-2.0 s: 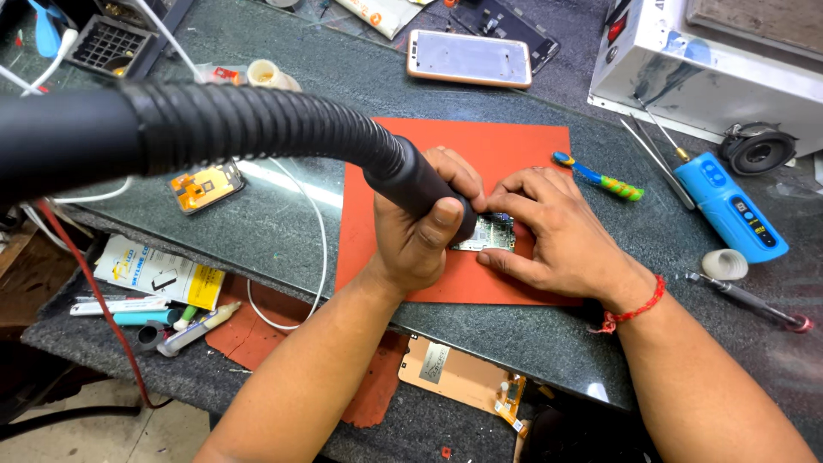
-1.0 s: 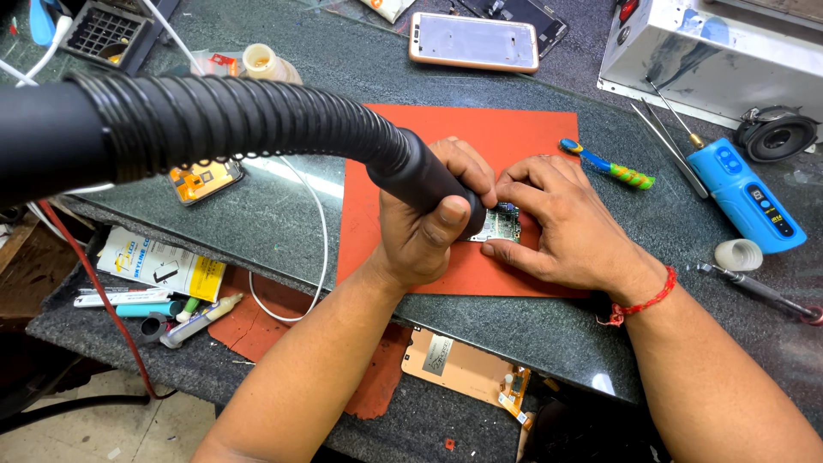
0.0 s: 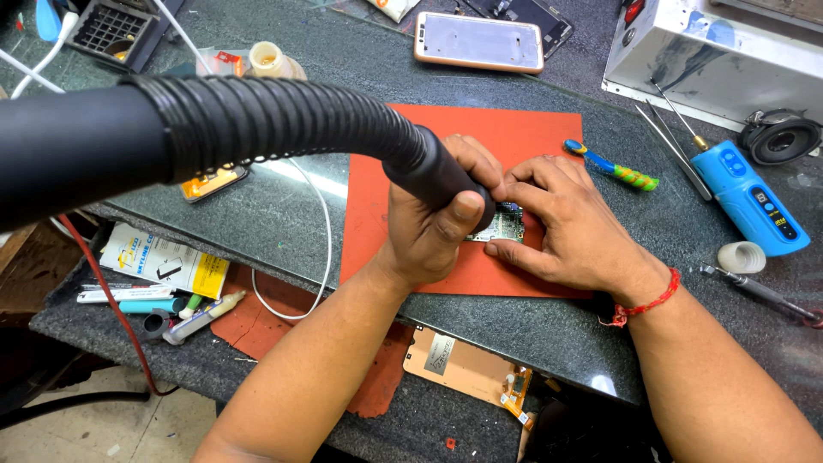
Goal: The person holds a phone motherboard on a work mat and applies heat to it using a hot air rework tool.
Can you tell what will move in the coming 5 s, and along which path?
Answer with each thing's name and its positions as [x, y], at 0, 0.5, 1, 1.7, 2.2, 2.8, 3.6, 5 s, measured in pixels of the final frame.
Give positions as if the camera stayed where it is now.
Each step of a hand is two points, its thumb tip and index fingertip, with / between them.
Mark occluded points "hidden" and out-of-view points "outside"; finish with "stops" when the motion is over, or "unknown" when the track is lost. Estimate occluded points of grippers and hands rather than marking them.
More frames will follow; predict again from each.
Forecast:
left hand: [474, 206]/[489, 189] [461, 199]/[483, 190] [438, 188]/[461, 177] [448, 197]/[472, 194] [445, 201]/[470, 189] [455, 214]/[478, 199] [447, 188]/[468, 191] [455, 182]/[474, 186]

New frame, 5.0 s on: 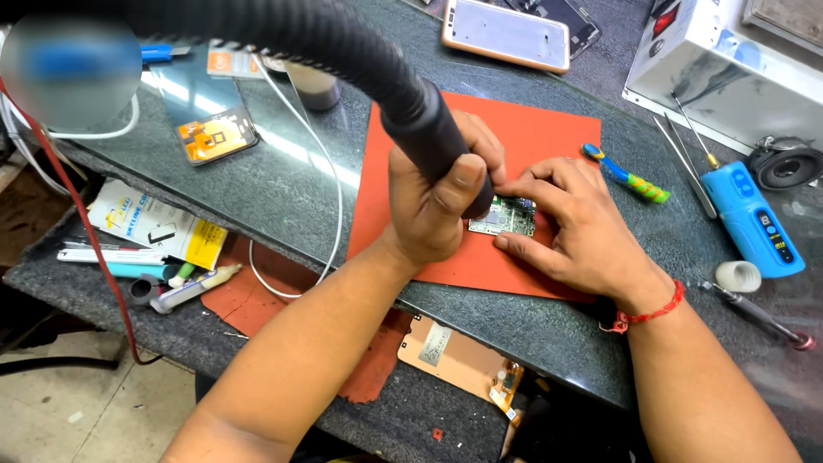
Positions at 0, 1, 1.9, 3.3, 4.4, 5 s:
left hand: [476, 169]/[490, 177] [494, 185]/[499, 187] [484, 184]/[490, 187] [481, 188]/[493, 194] [482, 162]/[483, 194] [461, 157]/[478, 173]

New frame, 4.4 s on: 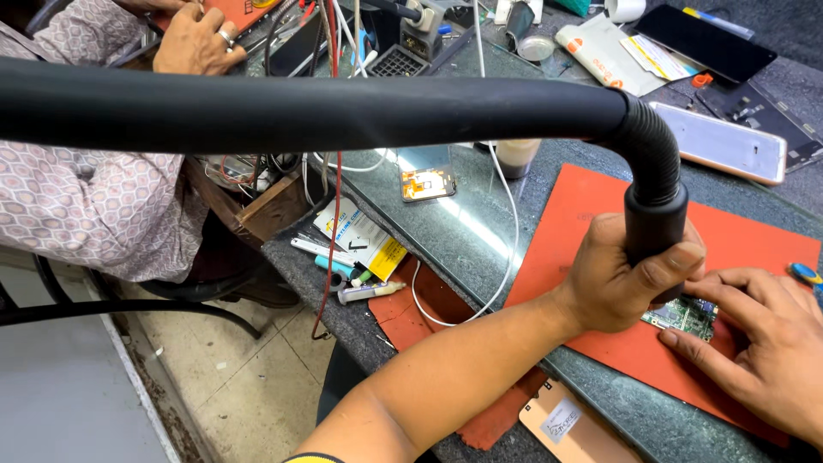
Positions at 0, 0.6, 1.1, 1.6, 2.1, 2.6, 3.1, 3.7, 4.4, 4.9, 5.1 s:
left hand: [694, 251]/[680, 282] [675, 242]/[682, 261] [690, 271]/[693, 278] [663, 237]/[688, 250] [685, 255]/[694, 273] [668, 248]/[680, 249] [662, 220]/[686, 254] [672, 229]/[683, 258] [653, 226]/[675, 259] [663, 210]/[686, 245] [696, 211]/[708, 247]

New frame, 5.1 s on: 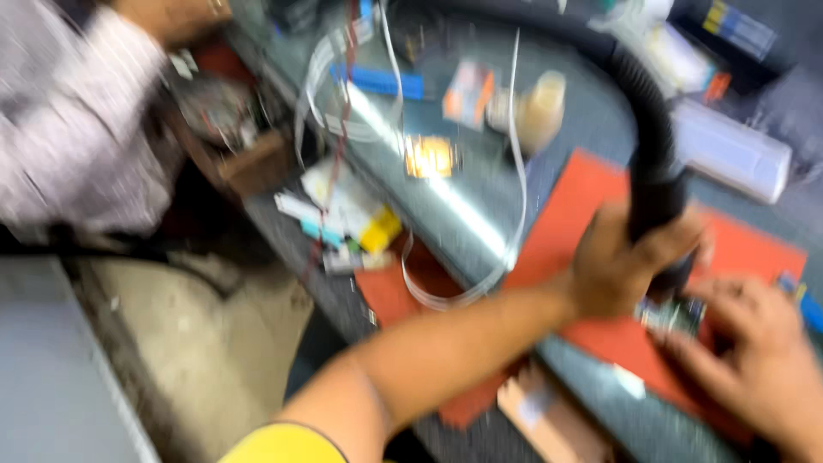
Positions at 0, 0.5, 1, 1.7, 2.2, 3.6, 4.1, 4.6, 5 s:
left hand: [693, 221]/[699, 258] [692, 273]/[713, 296] [654, 301]/[675, 307] [651, 297]/[669, 306] [666, 294]/[695, 286] [686, 287]/[675, 312] [672, 269]/[670, 301] [676, 306]/[666, 323] [657, 273]/[669, 303]
right hand: [664, 347]/[681, 301] [686, 358]/[700, 309] [655, 387]/[676, 342] [652, 380]/[674, 345] [652, 379]/[676, 342] [653, 378]/[672, 336] stops

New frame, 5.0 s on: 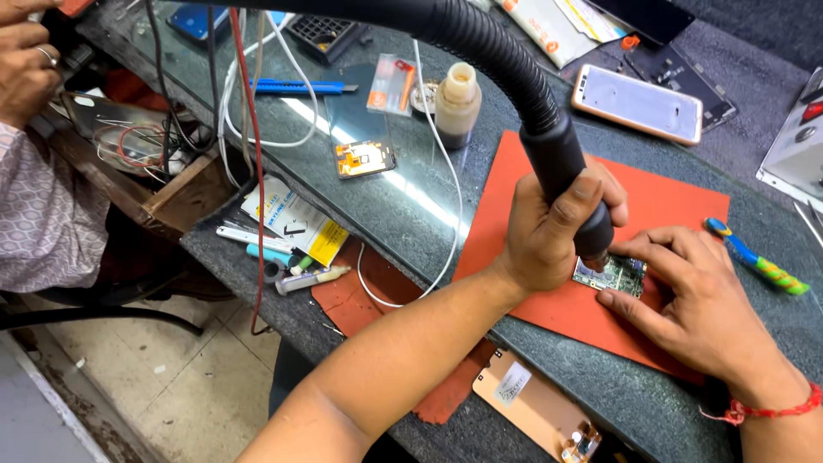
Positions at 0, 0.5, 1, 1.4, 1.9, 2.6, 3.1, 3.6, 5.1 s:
left hand: [591, 179]/[611, 212] [610, 189]/[608, 223] [570, 168]/[601, 211] [588, 165]/[604, 206] [610, 167]/[619, 202] [598, 171]/[604, 207] [610, 190]/[610, 220] [604, 186]/[607, 214] [614, 205]/[620, 213]

